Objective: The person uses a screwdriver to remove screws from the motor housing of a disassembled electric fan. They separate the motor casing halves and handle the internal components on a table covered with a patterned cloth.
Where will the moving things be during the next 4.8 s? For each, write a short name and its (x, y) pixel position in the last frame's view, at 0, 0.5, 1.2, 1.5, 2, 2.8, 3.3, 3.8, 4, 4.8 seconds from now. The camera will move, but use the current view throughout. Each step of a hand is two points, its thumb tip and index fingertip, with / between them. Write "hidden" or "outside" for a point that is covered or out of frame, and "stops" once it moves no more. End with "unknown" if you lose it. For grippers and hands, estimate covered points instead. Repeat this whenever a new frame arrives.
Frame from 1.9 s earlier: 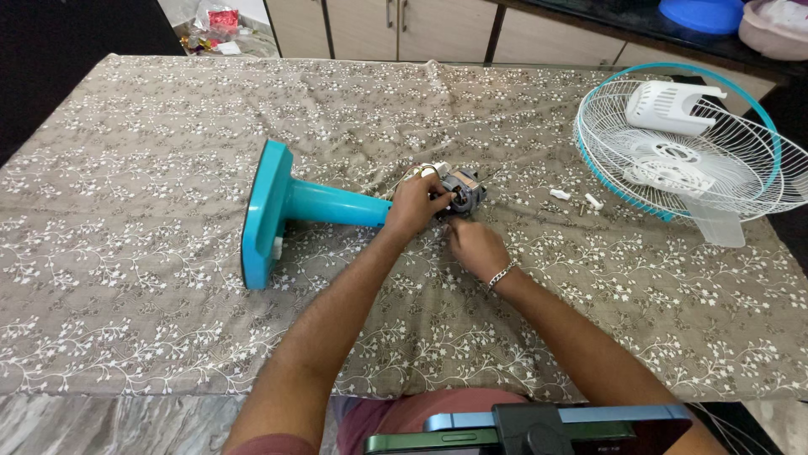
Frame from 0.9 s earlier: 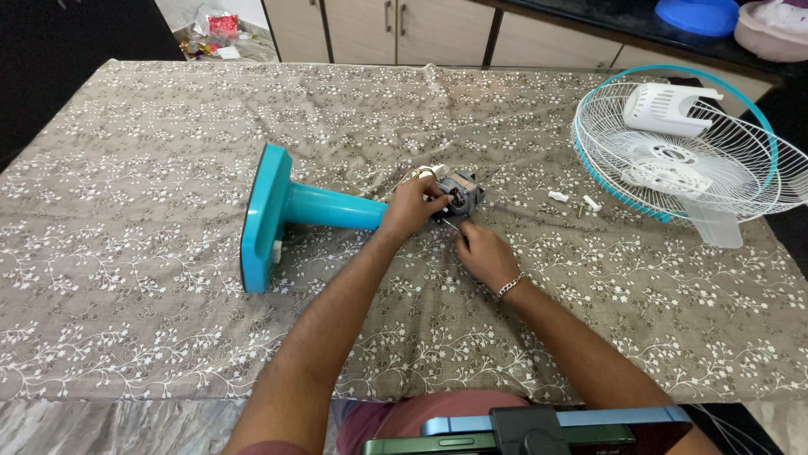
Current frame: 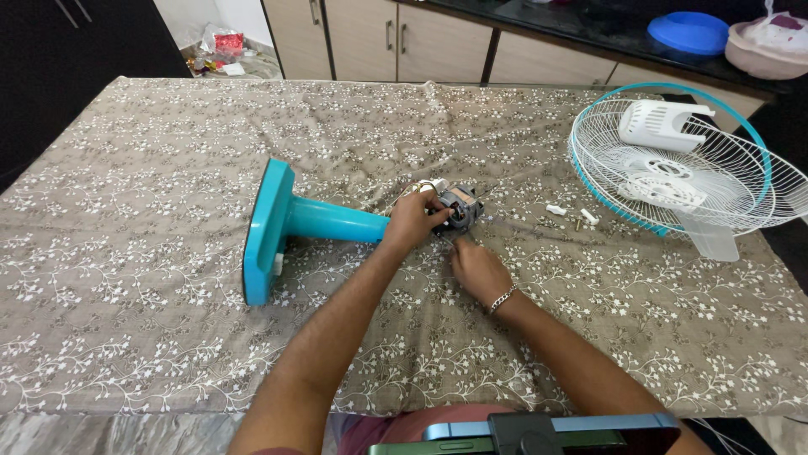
green-handled screwdriver: (454, 245) hidden hidden hidden (455, 251) (454, 252) (453, 253) (517, 231) (541, 233) (538, 252)
left hand: (449, 215)/(439, 210) (450, 216)/(438, 209) (450, 216)/(437, 211) (450, 217)/(439, 213) (449, 216)/(437, 211) (448, 215)/(437, 211) (449, 215)/(437, 210) (454, 221)/(435, 212) (449, 220)/(435, 211) (447, 223)/(422, 204)
right hand: (455, 252)/(459, 248) (450, 246)/(444, 255) (455, 252)/(460, 251) (447, 249)/(449, 252) (453, 245)/(446, 246) (448, 245)/(448, 251) (450, 241)/(443, 251) (513, 235)/(517, 232) (537, 237)/(544, 224) (524, 251)/(541, 240)

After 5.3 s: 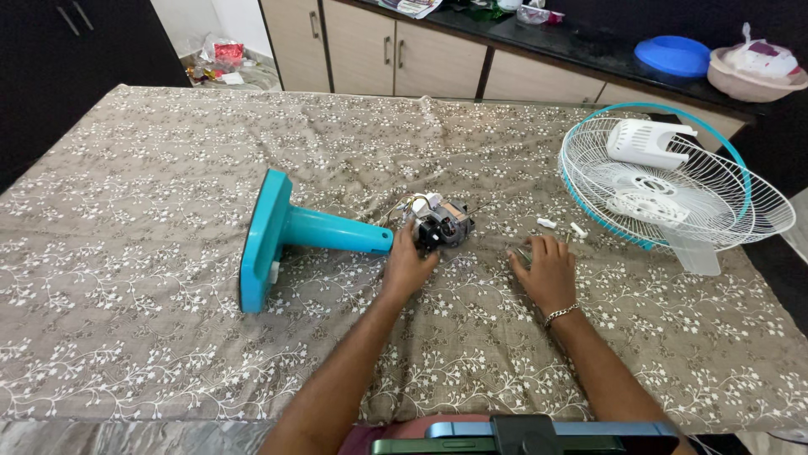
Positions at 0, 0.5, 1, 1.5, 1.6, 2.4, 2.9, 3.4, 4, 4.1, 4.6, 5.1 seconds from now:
white plastic neck bracket: (423, 205) (423, 205) (423, 205) (423, 205) (423, 205) (423, 205) (423, 205) (423, 205) (413, 232) (412, 232) (431, 248) (449, 264)
green-handled screwdriver: (523, 258) (547, 276) stops
left hand: (438, 255)/(407, 217) (443, 252)/(411, 222) (440, 259)/(413, 224) (437, 253)/(414, 216) (434, 250)/(421, 220) (444, 261)/(435, 235) (387, 257)/(379, 223) (378, 244)/(368, 218) (423, 252)/(418, 247) (426, 246)/(421, 241) (433, 244)/(430, 233) (457, 236)/(455, 228)
right hand: (510, 257)/(529, 247) (436, 253)/(477, 197) (447, 251)/(474, 214) (459, 252)/(480, 216) (464, 251)/(480, 224) (568, 249)/(576, 248) (442, 271)/(464, 214) (439, 259)/(436, 231) (453, 259)/(450, 234) (454, 259)/(450, 234) (455, 249)/(449, 225) (469, 228)/(476, 212)

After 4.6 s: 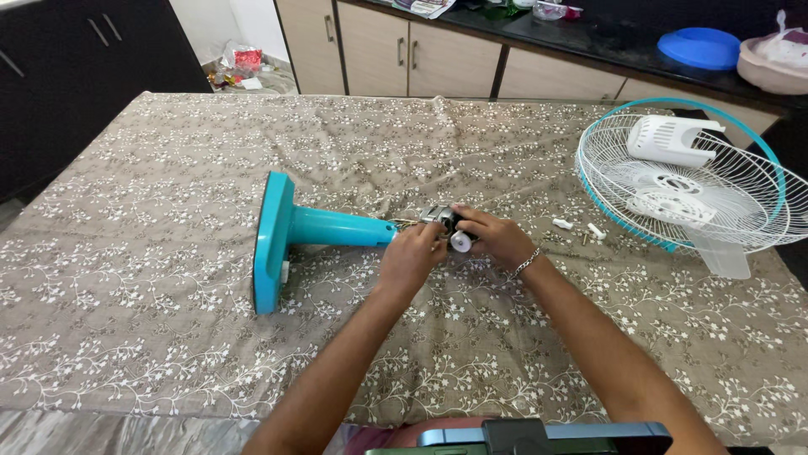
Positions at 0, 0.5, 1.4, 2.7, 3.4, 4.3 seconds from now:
fan motor assembly: (452, 226) (465, 216) (460, 211) (460, 222) stops
white plastic neck bracket: (432, 244) (448, 260) hidden (429, 251) (425, 250) (429, 243)
left hand: (442, 242)/(439, 231) (467, 234)/(465, 226) (448, 251)/(447, 248) (452, 240)/(450, 235) (449, 236)/(441, 236) (447, 231)/(445, 229)
right hand: (465, 247)/(459, 223) (479, 226)/(487, 210) (477, 231)/(478, 213) (473, 236)/(477, 214) (462, 245)/(467, 218) (463, 240)/(466, 212)

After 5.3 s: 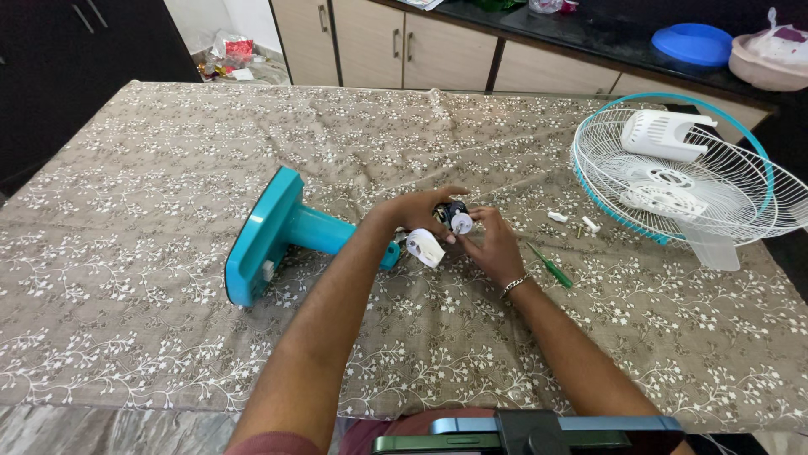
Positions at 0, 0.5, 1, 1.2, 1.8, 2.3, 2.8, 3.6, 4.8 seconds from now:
thin metal link arm: hidden (475, 228) (473, 228) (474, 228) (477, 232) (492, 230) (544, 232) stops
left hand: (448, 243)/(463, 193) (448, 245)/(467, 202) (448, 248)/(467, 204) (449, 248)/(467, 205) (451, 251)/(469, 210) (452, 244)/(466, 206) (454, 245)/(468, 208) (452, 241)/(465, 203) (452, 239)/(464, 202)
right hand: (457, 234)/(472, 213) (456, 235)/(474, 216) (456, 236)/(472, 219) (458, 237)/(471, 221) (453, 243)/(475, 227) (488, 229)/(501, 222) (559, 239)/(548, 222) (564, 237)/(556, 227) (569, 236)/(568, 230)

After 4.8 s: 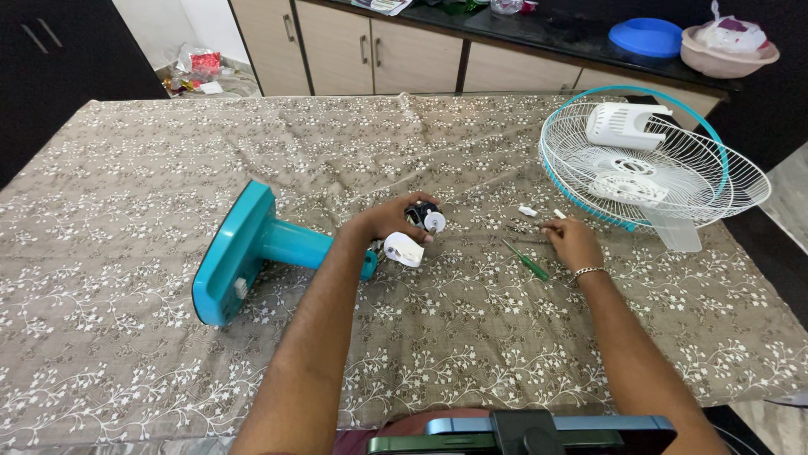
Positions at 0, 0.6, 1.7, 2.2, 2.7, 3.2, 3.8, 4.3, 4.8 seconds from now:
small white plastic knob: (528, 211) (528, 211) hidden hidden hidden (548, 214) (551, 216) (551, 216) (525, 204)
thin metal link arm: (523, 230) (523, 230) (523, 230) (523, 230) (537, 232) (551, 233) (551, 233) (551, 233) hidden
right hand: (542, 233)/(541, 227) (559, 231)/(556, 220) (548, 221)/(541, 212) (529, 231)/(534, 222) (526, 226)/(525, 221) (559, 218)/(555, 214) (558, 242)/(583, 224) (576, 223)/(589, 213) (510, 219)/(533, 197)

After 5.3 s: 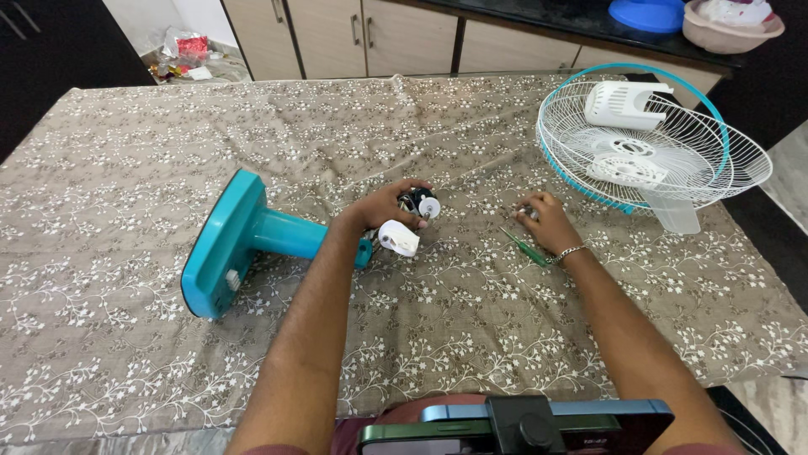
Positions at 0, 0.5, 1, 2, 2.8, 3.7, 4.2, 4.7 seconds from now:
teal fan base with stand: (249, 235) (249, 235) (241, 238) (180, 231) (225, 219) (215, 240) (240, 239) (253, 240)
fan motor assembly: (419, 203) (418, 204) (371, 157) (271, 85) (215, 92) (332, 150) (368, 173) (400, 195)
white plastic neck bracket: (399, 238) (398, 239) (356, 196) (254, 150) (202, 157) (323, 205) (360, 223) (389, 243)
green-handled screwdriver: (528, 249) (528, 249) (528, 249) (528, 249) hidden (554, 216) (576, 203) (547, 220)
small white plastic knob: (528, 211) (554, 214) (557, 211) (553, 218) (553, 218) (545, 214) (510, 200) (510, 200)
left hand: (423, 229)/(431, 188) (420, 229)/(429, 191) (373, 170)/(365, 125) (267, 102)/(234, 40) (207, 104)/(167, 47) (340, 168)/(318, 113) (377, 195)/(366, 146) (407, 219)/(408, 175)
right hand: (514, 217)/(521, 209) (539, 210)/(549, 203) (542, 207)/(551, 203) (549, 226)/(575, 206) (496, 253)/(499, 232) (538, 223)/(545, 207) (561, 200)/(563, 196) (534, 224)/(544, 215)

